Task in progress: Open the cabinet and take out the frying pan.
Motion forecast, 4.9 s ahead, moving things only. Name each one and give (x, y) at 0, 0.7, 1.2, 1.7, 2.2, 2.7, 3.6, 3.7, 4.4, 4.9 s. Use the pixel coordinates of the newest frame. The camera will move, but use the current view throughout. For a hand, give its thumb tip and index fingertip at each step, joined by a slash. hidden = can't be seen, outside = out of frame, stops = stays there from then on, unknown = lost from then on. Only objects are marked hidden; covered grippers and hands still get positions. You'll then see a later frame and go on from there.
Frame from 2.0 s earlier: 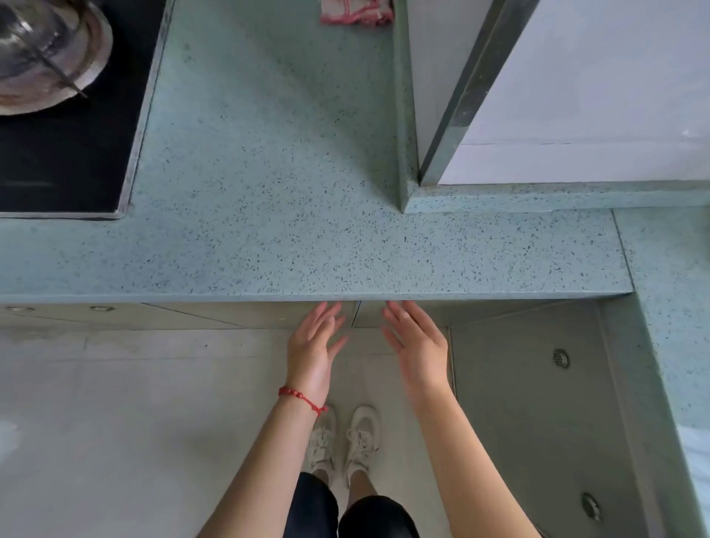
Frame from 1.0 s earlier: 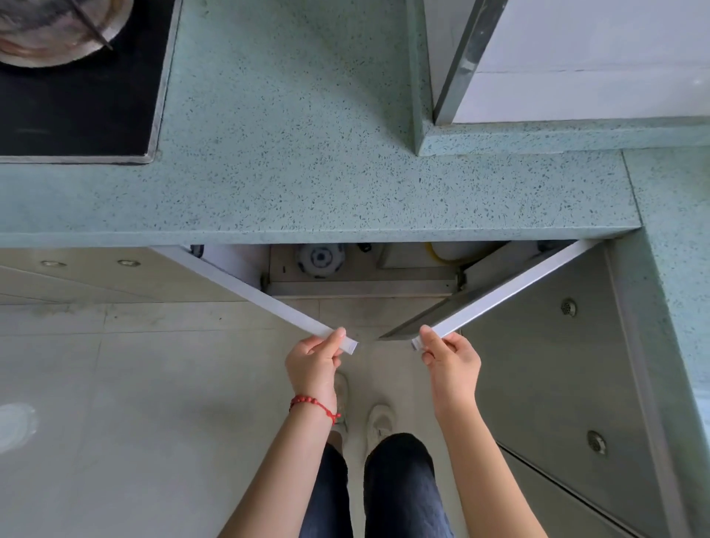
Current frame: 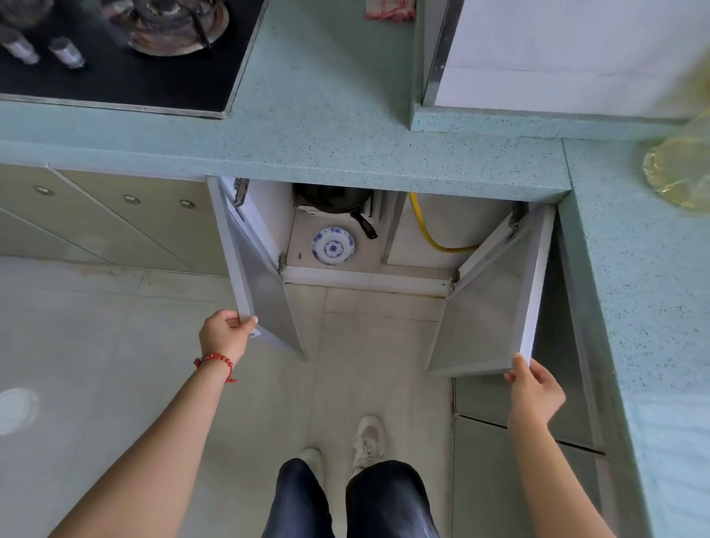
cabinet door with metal frame: (254, 274) (220, 270) stops
cabinet door with metal frame: (496, 305) (514, 310) stops
black frying pan: (335, 197) (335, 197) (335, 197) (335, 197) (335, 197) (335, 201) (337, 198) (337, 198) (336, 195) (328, 214)
left hand: (255, 316)/(249, 319) (275, 378)/(266, 359) (322, 324)/(309, 329) (333, 270)/(320, 273) (344, 255)/(336, 248) (345, 237)/(339, 230) (350, 236)/(349, 235) (350, 239)/(351, 237) (347, 242)/(349, 238) (341, 271)/(344, 265)
right hand: (516, 355)/(516, 354) (406, 387)/(422, 373) (394, 326)/(408, 307) (372, 266)/(384, 256) (364, 239)/(373, 227) (360, 232)/(361, 232) (343, 243)/(342, 243) (343, 244)/(341, 245) (341, 248)/(340, 253) (337, 277)/(338, 282)

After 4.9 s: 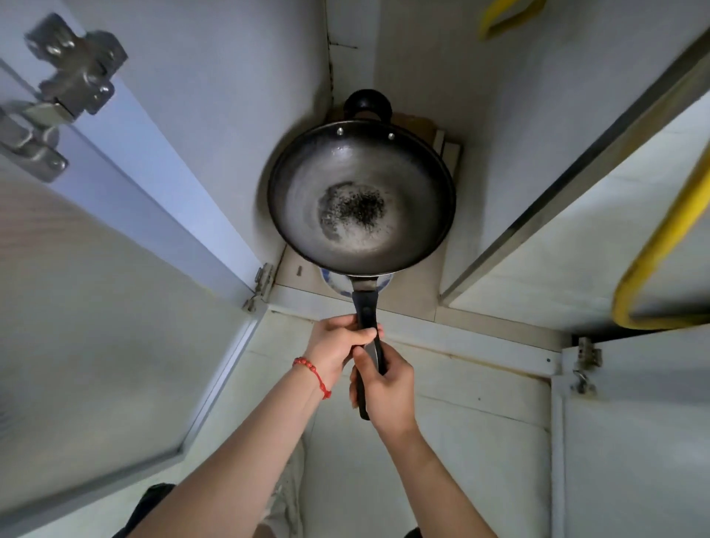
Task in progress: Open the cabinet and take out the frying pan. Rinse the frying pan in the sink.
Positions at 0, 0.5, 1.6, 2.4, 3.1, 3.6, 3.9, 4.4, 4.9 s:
black frying pan: (362, 200) (367, 235) hidden hidden hidden hidden hidden hidden hidden
left hand: (373, 335)/(381, 325) (404, 502)/(419, 486) unknown
right hand: (360, 350)/(362, 367) outside unknown

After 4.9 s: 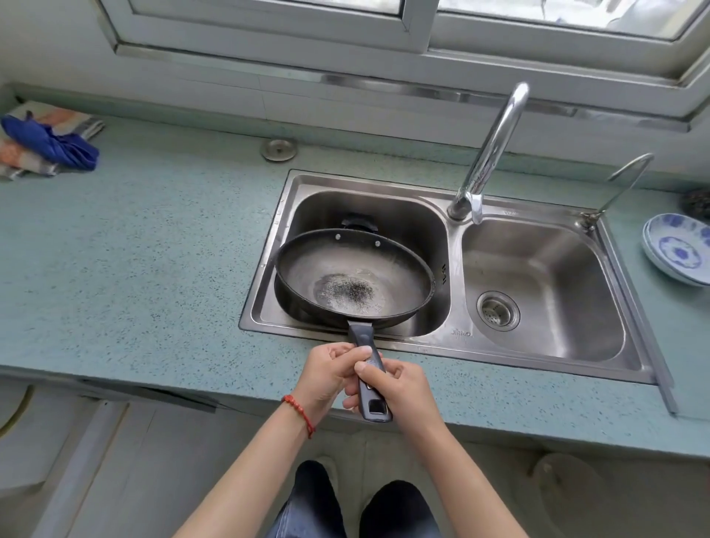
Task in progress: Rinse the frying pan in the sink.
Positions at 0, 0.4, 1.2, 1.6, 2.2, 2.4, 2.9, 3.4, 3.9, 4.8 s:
black frying pan: (354, 280) (360, 279) (389, 267) (389, 266) (387, 265) (385, 266) (359, 273) (350, 272) (364, 265) (365, 254)
chrome faucet lever: (477, 210) (477, 210) (479, 201) (486, 202) stops
left hand: (378, 350)/(373, 362) (384, 346)/(371, 354) (391, 346)/(379, 335) (390, 345)/(374, 335) (392, 347)/(376, 337) (399, 346)/(370, 338) (371, 345)/(374, 346) (378, 336)/(384, 356) (387, 367)/(398, 369) (412, 386)/(415, 382)
right hand: (355, 368)/(351, 378) (360, 347)/(356, 365) (474, 218)/(470, 223) (483, 219)/(481, 218) (488, 209)/(492, 209) (485, 216)/(483, 217) (402, 314)/(397, 323) (356, 347)/(354, 355) (366, 386)/(370, 394) (396, 421)/(396, 417)

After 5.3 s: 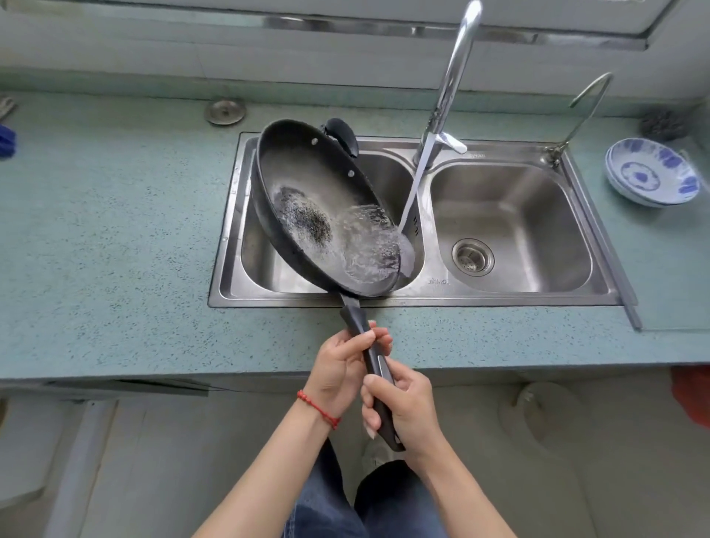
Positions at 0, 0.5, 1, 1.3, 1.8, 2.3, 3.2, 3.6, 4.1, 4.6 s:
black frying pan: (325, 211) (313, 202) (306, 193) (313, 194) (325, 201) (338, 224) (393, 218) (393, 215) (376, 220) (366, 217)
left hand: (382, 335)/(380, 324) (378, 332)/(372, 325) (376, 328)/(368, 325) (365, 313)/(367, 313) (373, 320)/(370, 317) (372, 318)/(368, 315) (407, 304)/(407, 302) (403, 301)/(412, 298) (408, 304)/(413, 306) (400, 308)/(401, 308)
right hand: (362, 380)/(366, 381) (365, 379)/(370, 382) (363, 367)/(355, 361) (360, 363)/(351, 355) (363, 374)/(362, 375) (355, 372)/(357, 374) (390, 351)/(392, 352) (392, 349)/(393, 348) (398, 348)/(394, 354) (387, 338)/(387, 347)

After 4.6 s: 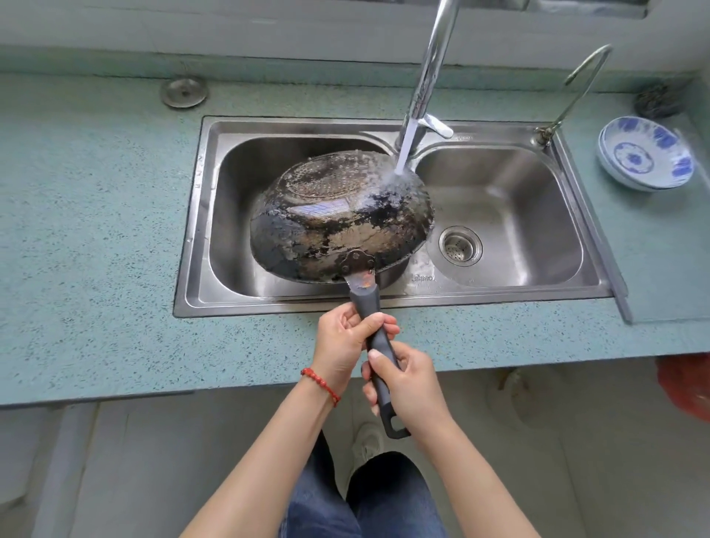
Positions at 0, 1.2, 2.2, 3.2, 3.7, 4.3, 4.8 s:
black frying pan: (342, 217) (350, 210) (362, 213) (283, 195) (293, 175) (291, 172) (295, 181)
left hand: (382, 316)/(383, 317) (398, 315)/(396, 315) (391, 311)/(399, 309) (368, 297)/(376, 304) (362, 279)/(379, 283) (369, 297)/(373, 307) (354, 293)/(361, 310)
right hand: (369, 351)/(368, 362) (385, 357)/(383, 364) (383, 356)/(382, 366) (359, 351)/(371, 357) (355, 345)/(350, 350) (371, 347)/(360, 360) (349, 345)/(339, 357)

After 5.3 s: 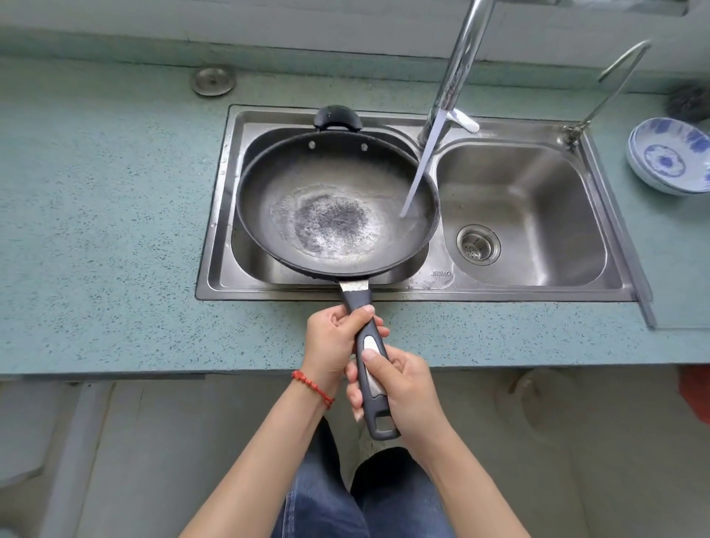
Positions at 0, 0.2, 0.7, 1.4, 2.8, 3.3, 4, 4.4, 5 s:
black frying pan: (338, 205) (340, 220) (337, 223) (325, 224) (362, 210) (361, 209) (361, 210) (351, 215) (327, 223)
chrome faucet lever: (465, 121) (465, 121) (465, 121) (465, 121) (467, 114) (460, 113) (451, 120) (448, 130) (448, 130)
left hand: (373, 306)/(378, 322) (370, 311)/(376, 327) (363, 302)/(369, 317) (357, 294)/(346, 311) (353, 301)/(337, 299) (360, 305)/(333, 303) (355, 303)/(334, 302) (356, 302)/(346, 300) (351, 289)/(358, 304)
right hand: (356, 347)/(352, 371) (358, 350)/(350, 379) (345, 333)/(340, 359) (323, 304)/(325, 326) (466, 131)/(458, 141) (466, 121)/(465, 124) (445, 134)/(442, 145) (420, 193)/(419, 201) (327, 298)/(330, 315)

